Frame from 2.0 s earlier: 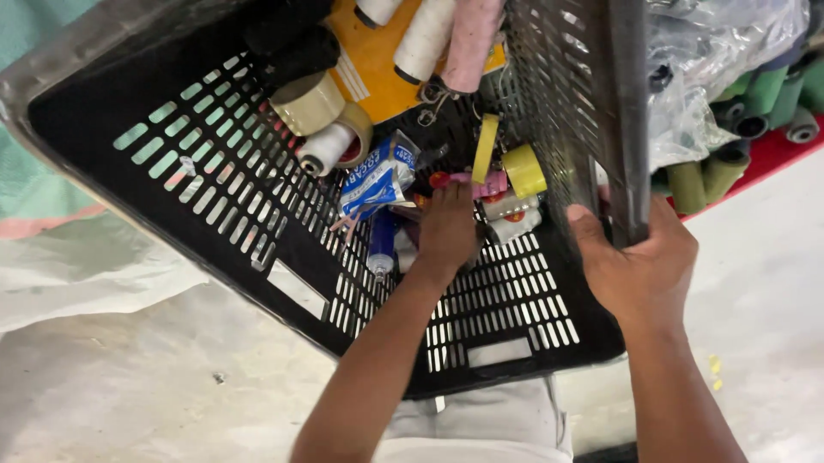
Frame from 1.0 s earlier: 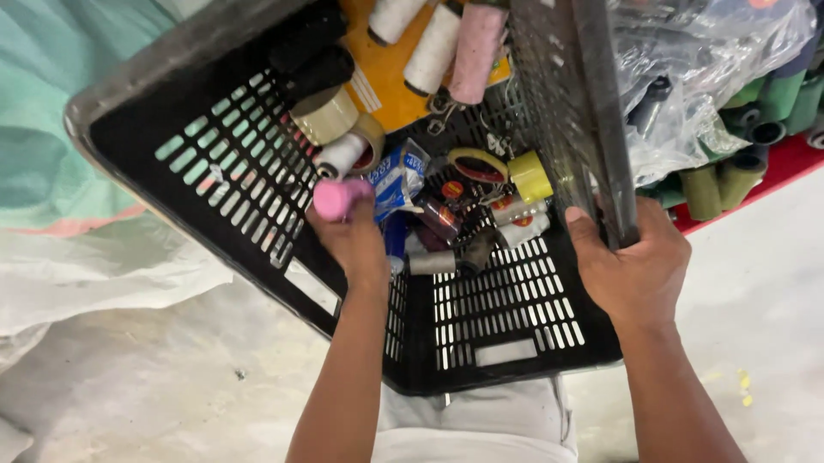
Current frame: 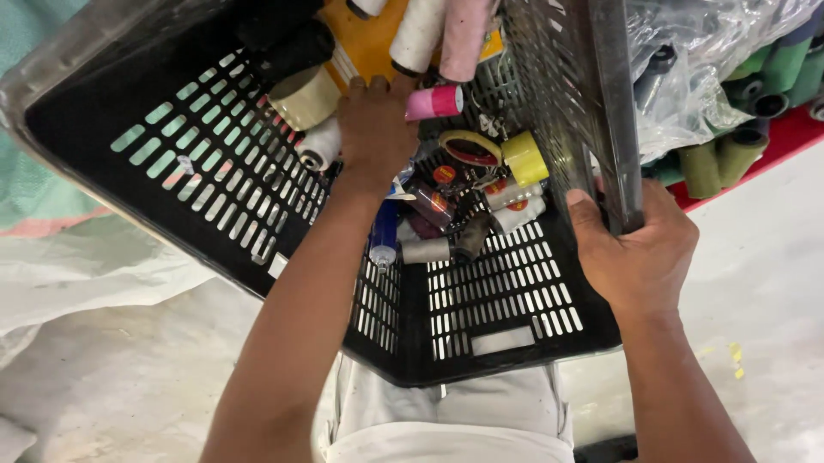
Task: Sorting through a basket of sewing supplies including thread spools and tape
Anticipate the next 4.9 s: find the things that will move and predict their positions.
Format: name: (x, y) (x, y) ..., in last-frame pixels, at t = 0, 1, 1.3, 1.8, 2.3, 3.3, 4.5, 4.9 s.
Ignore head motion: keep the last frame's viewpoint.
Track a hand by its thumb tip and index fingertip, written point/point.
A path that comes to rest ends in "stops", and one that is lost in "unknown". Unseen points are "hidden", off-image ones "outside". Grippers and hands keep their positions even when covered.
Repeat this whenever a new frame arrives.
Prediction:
black plastic basket: (373, 186) (378, 181) (377, 168) (375, 183) (377, 182) (378, 176) (389, 169) (392, 182)
bright pink bottle: (434, 103) (339, 194) stops
wide yellow tape roll: (524, 158) (524, 158) (529, 152) (464, 260) (464, 235) stops
pair of white thread spools: (515, 203) (515, 203) (515, 203) (515, 203) (524, 195) (530, 240) (379, 352) (336, 342)
left hand: (407, 119)/(400, 82) (497, 208)/(490, 164) (533, 163)/(512, 148) (466, 235)/(462, 236) (501, 222)/(508, 177) (494, 279)/(525, 241) (512, 286)/(487, 252) (500, 297)/(477, 261)

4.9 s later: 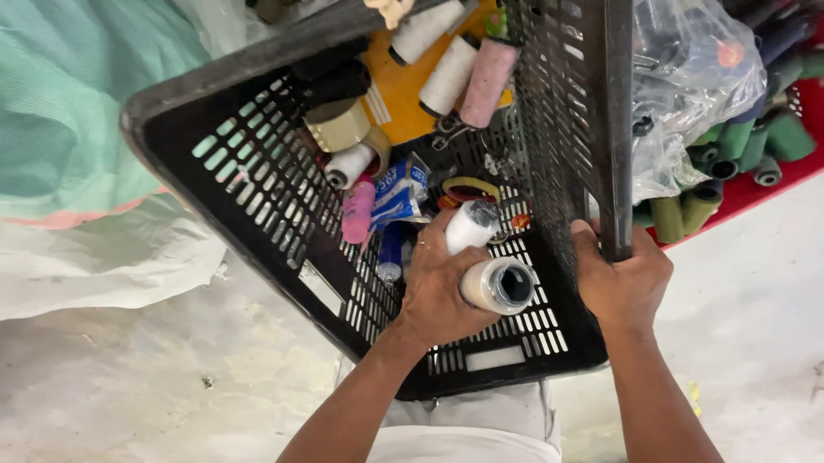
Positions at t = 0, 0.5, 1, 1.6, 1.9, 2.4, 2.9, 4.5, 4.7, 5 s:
black plastic basket: (412, 193) (444, 196) (441, 187) (405, 179) (405, 180) (398, 192) (395, 195) (431, 187) (422, 192) (418, 193)
pair of white thread spools: (485, 256) outside hidden hidden hidden hidden hidden hidden hidden hidden
pale pink thread spool: (488, 82) (488, 82) (488, 82) (488, 82) (486, 69) (485, 86) (501, 203) stops
pale pink thread spool with black core: hidden hidden hidden hidden (506, 89) (494, 114) (531, 138) stops
left hand: (514, 294)/(494, 262) (235, 34)/outside outside (498, 129)/(466, 111) (483, 104)/(472, 103) (450, 139)/(451, 137) (481, 300)/(478, 303) unknown
right hand: (576, 224)/(595, 230) (594, 229)/(607, 235) (588, 230)/(600, 234) (585, 223)/(601, 224) (586, 226)/(599, 227) (584, 227)/(596, 229) (581, 227)/(595, 227) (590, 229)/(605, 236) stops

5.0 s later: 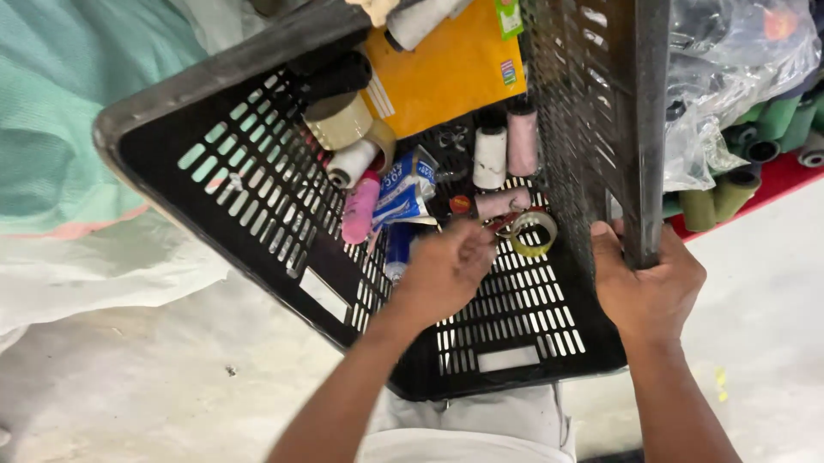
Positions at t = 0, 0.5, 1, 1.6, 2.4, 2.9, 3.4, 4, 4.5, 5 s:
black plastic basket: (418, 193) (397, 200) (396, 198) (404, 195) (424, 178) (416, 193) (410, 197) (407, 200) (408, 200) (413, 202)
maroon thread spool: (432, 238) (431, 239) (431, 240) (477, 259) (497, 341) hidden hidden hidden hidden hidden
light grey thread spool: (442, 265) (442, 265) (442, 265) (442, 265) (442, 265) (442, 265) (442, 265) (442, 265) (481, 243) (482, 285)
left hand: (490, 258)/(486, 248) (432, 274)/(437, 241) (440, 263)/(440, 258) (445, 245)/(461, 240) (451, 328)/(464, 263) outside (483, 276)/(478, 268) (433, 289)/(429, 259) (511, 253)/(454, 242) (488, 311)/(464, 275)

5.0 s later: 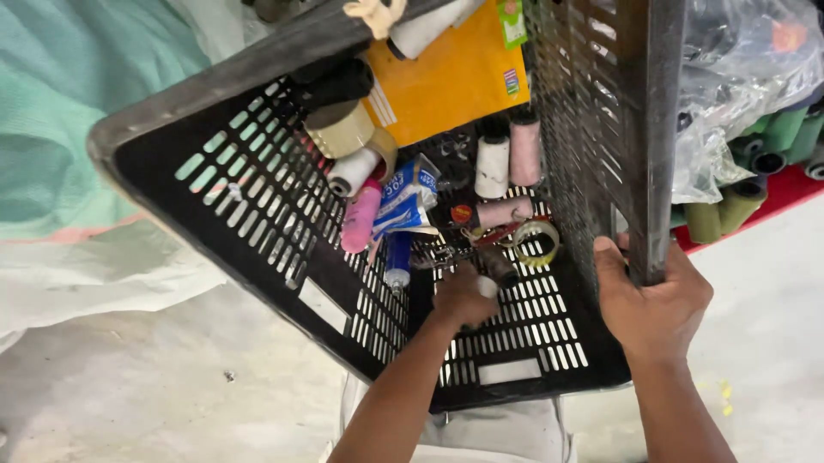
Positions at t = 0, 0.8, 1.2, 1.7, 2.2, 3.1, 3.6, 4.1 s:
black plastic basket: (412, 199) (442, 197) (432, 188) (406, 188) (403, 190) (409, 196) (421, 185) (435, 204)
pale pink thread spool: (503, 211) (503, 211) (503, 211) (503, 211) (523, 200) (570, 213) hidden hidden
dark olive thread spool: (497, 265) (497, 265) (497, 265) (495, 252) (505, 228) (513, 240) (493, 300) outside
right hand: (609, 247)/(626, 246) (627, 246)/(645, 250) (626, 246)/(643, 250) (613, 242)/(633, 239) (610, 240)/(629, 241) (612, 237)/(632, 237) (614, 232)/(638, 249) (620, 250)/(642, 266)

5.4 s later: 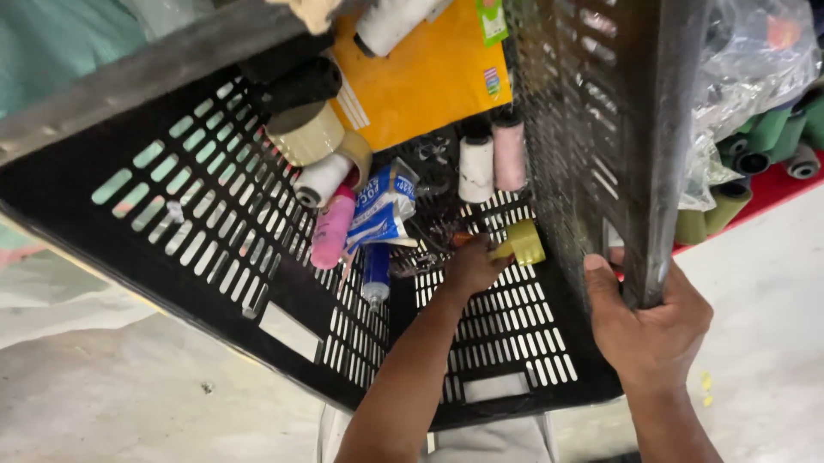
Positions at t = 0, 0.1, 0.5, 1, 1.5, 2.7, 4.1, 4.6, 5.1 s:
black plastic basket: (380, 206) (378, 210) (381, 216) (383, 218) (380, 211) (370, 245) (328, 323) stops
pale pink thread spool with black core: (510, 154) (510, 154) (510, 154) (509, 164) (484, 153) stops
small green and white packet: (492, 21) (492, 21) (492, 21) (492, 21) (497, 38) (474, 404) outside outside outside
left hand: (508, 261)/(490, 253) (509, 265)/(506, 250) (483, 231)/(458, 202) (510, 135)/(469, 94) (486, 62)/outside (474, 360)/(493, 365) outside outside outside
right hand: (600, 266)/(621, 261) (600, 264)/(622, 259) (597, 269)/(618, 262) (595, 269)/(615, 264) (599, 271)/(619, 264) (530, 367)/(577, 328) outside outside outside

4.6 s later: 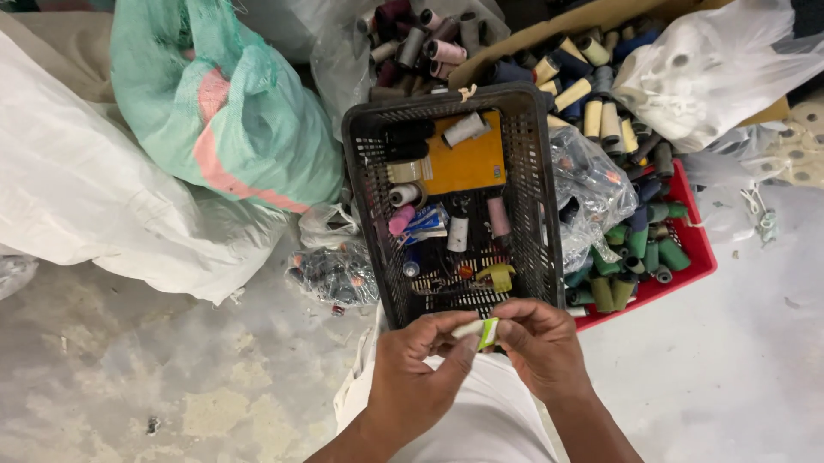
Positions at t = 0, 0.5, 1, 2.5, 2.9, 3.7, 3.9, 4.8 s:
black plastic basket: (453, 216) (453, 216) (453, 216) (453, 202) (452, 194) (452, 198) (454, 199) (461, 226)
thin yellow tape roll: (494, 273) (494, 273) (494, 273) (494, 273) (487, 279) (481, 294) stops
small green and white packet: (478, 333) (476, 333) (471, 335) (434, 301) stops
left hand: (474, 348)/(474, 318) (479, 337)/(486, 321) (461, 340)/(469, 324) (442, 327)/(442, 320) (479, 311)/(468, 309) (413, 328)/(412, 327) (416, 334)/(415, 332) (479, 199)/(475, 194)
right hand: (504, 330)/(502, 315) (488, 335)/(483, 324) (484, 342)/(482, 334) (537, 208)/(548, 204) (537, 210)/(550, 204) (531, 211)/(546, 206) (534, 213)/(547, 206) (533, 216)/(550, 224)

